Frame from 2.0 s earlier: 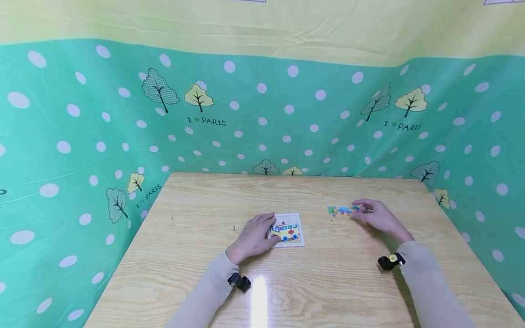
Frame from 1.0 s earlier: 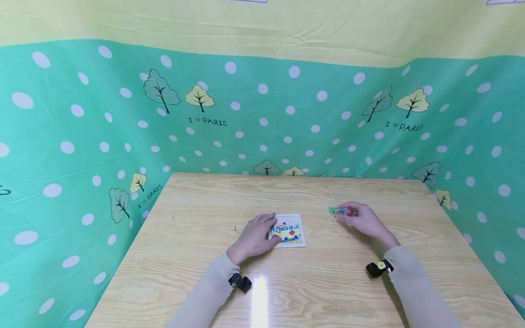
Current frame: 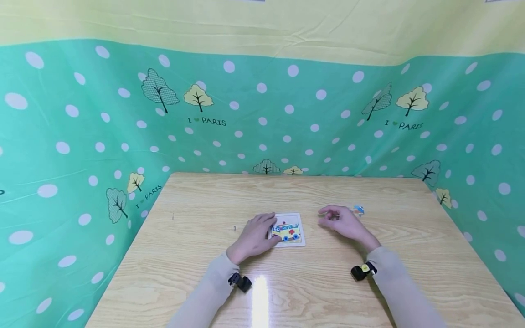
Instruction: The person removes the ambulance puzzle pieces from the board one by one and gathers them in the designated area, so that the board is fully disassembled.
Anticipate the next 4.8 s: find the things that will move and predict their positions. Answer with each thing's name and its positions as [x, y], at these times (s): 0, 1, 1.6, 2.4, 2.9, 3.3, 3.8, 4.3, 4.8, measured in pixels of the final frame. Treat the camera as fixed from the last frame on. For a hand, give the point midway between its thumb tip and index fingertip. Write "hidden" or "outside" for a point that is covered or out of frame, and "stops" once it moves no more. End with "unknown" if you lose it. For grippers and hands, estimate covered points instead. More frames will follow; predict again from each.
blue and white puzzle piece with ambulance windshield: [276, 229] [276, 229] [276, 229] [277, 229] [278, 228] [277, 228] [282, 225] [291, 225] [301, 224]
right hand: [317, 219] [296, 224] [280, 230] [276, 233] [275, 233] [275, 231] [280, 223] [291, 221] [299, 219]

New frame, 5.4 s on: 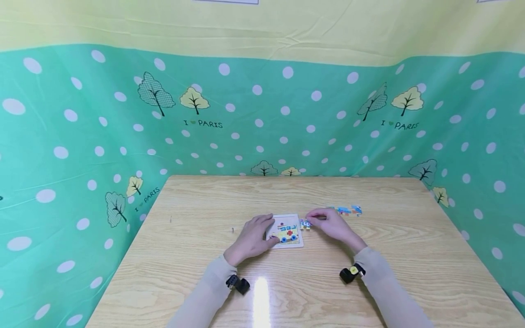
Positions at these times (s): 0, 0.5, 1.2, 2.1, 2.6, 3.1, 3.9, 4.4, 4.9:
blue and white puzzle piece with ambulance windshield: [305, 224] [314, 224] [328, 225] [334, 224] stops
right hand: [305, 219] [313, 218] [328, 218] [333, 218] [330, 224] [329, 224] [301, 224] [284, 229] [279, 232]

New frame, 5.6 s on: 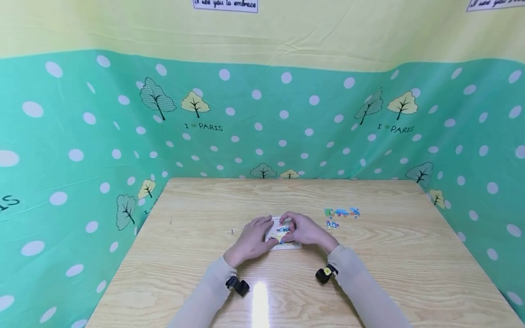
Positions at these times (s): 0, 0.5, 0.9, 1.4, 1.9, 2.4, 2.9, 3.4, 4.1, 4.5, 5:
yellow puzzle piece with ambulance window and siren: [282, 231] [281, 231] [284, 231] [293, 229] [308, 229] [320, 228] [330, 227] [339, 227] [346, 226] stops
right hand: [278, 234] [278, 226] [281, 223] [291, 222] [305, 221] [318, 220] [329, 220] [337, 219] [344, 217] stops

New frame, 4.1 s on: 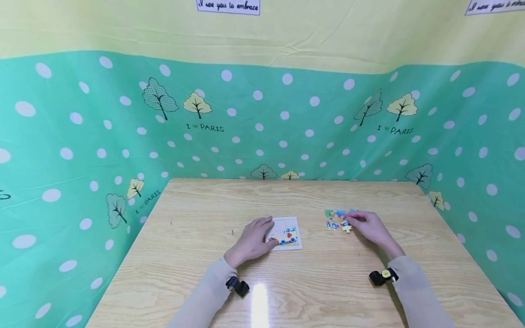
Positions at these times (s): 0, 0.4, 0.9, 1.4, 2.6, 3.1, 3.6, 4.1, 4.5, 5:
right hand: [344, 218] [346, 219] [343, 217] [330, 219] [306, 221] [294, 226] [284, 232] [282, 235] stops

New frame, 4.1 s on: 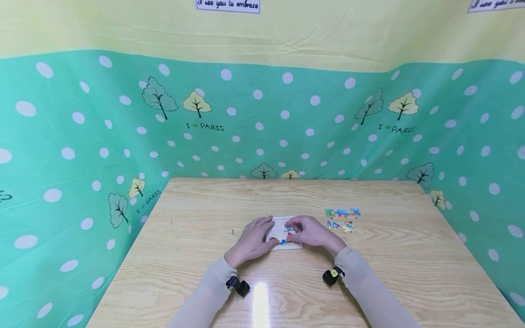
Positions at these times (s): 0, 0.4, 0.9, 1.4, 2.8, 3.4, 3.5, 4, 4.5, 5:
puzzle piece with ambulance rear window and red cross: [290, 231] [290, 230] [292, 230] [291, 230] [309, 226] [320, 224] [323, 223] [334, 222] [348, 221] [359, 223]
right hand: [282, 235] [283, 235] [283, 236] [287, 229] [307, 224] [319, 222] [322, 222] [333, 221] [348, 219] [360, 222]

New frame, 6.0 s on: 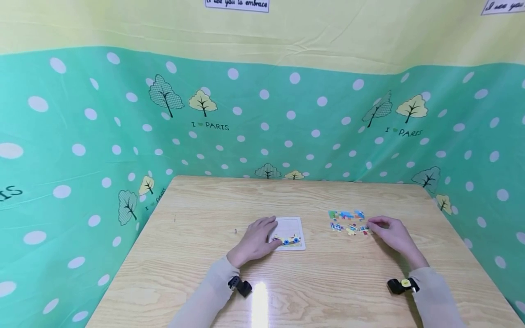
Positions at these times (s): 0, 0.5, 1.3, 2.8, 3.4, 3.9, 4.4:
right hand: [368, 224] [362, 222] [343, 222] [296, 232] [285, 235] [274, 239] [273, 241]

